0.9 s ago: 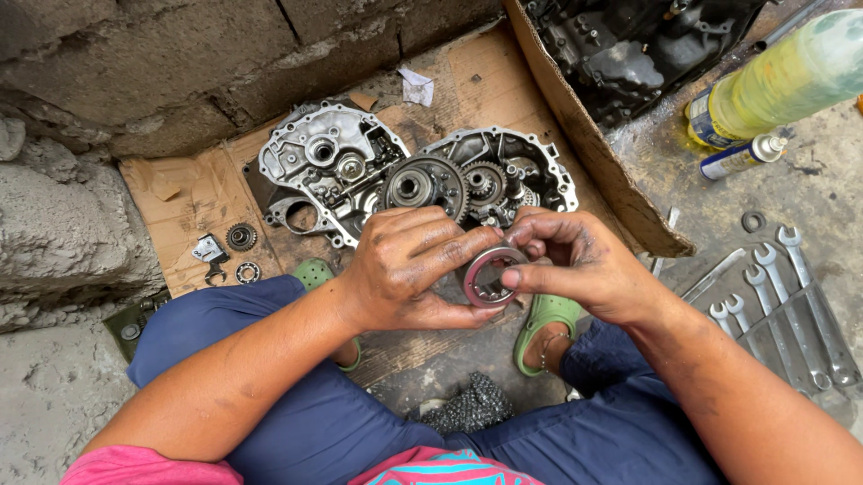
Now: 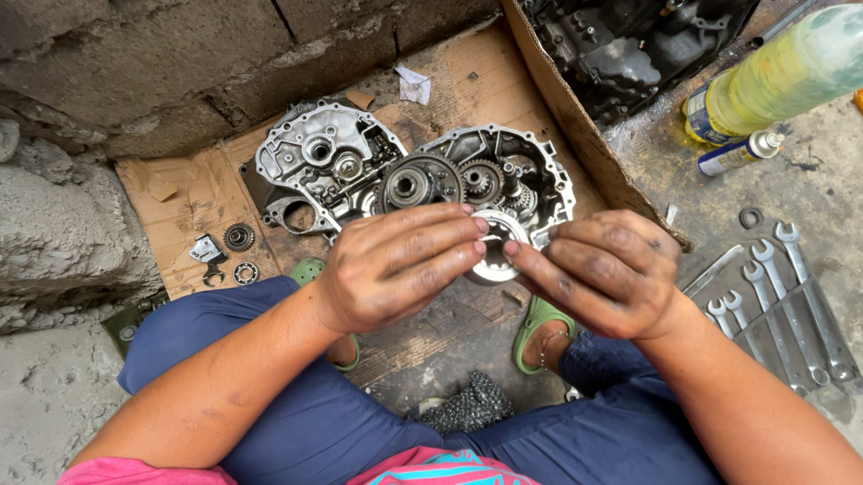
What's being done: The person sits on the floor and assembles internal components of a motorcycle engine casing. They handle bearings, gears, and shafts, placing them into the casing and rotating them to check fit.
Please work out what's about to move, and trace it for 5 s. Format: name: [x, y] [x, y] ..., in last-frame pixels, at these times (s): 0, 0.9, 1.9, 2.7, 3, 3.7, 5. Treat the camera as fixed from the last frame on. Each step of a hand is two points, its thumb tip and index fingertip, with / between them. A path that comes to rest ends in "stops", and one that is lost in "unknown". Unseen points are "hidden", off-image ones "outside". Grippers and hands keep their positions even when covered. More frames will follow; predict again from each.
steel roller bearing ring: [495, 247] [483, 239] [436, 192] [209, 297] [228, 313] [224, 300] [227, 281]
engine casing half with gears: [476, 183] [476, 183] [476, 183] [501, 204] [493, 203] [493, 205] [469, 196]
left hand: [457, 266]/[478, 245] [466, 236]/[468, 190] [401, 152]/[471, 160] [229, 299]/[208, 280] [246, 321]/[230, 300] [247, 308]/[223, 284] [210, 168]/[183, 148]
right hand: [527, 266]/[511, 254] [491, 267]/[509, 234] [526, 230]/[514, 204] [551, 227]/[554, 221] [547, 231]/[552, 219] [545, 230]/[549, 224] [547, 187]/[556, 178]

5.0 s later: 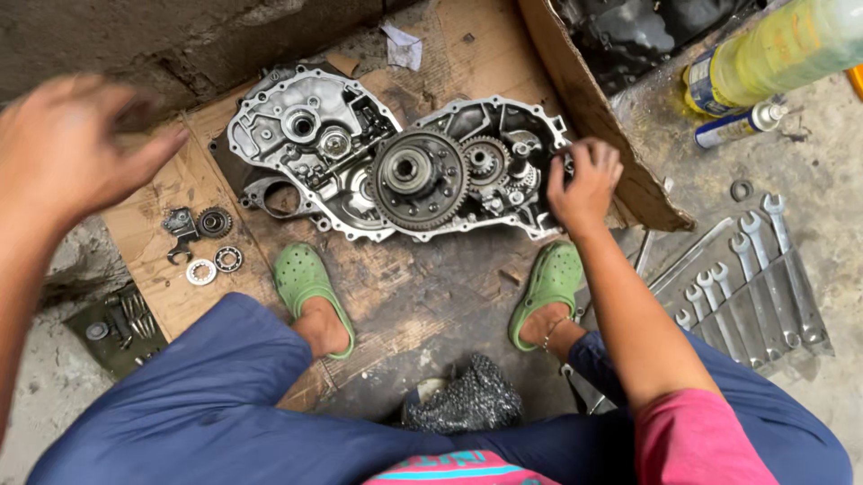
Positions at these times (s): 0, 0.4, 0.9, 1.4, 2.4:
left hand: [173, 144]/[136, 119] [444, 173]/[421, 103] [419, 203]/[406, 145] [410, 199]/[403, 149] [423, 196]/[397, 149]
right hand: [555, 161]/[565, 151] [571, 143]/[576, 139] [562, 154]/[567, 157] stops

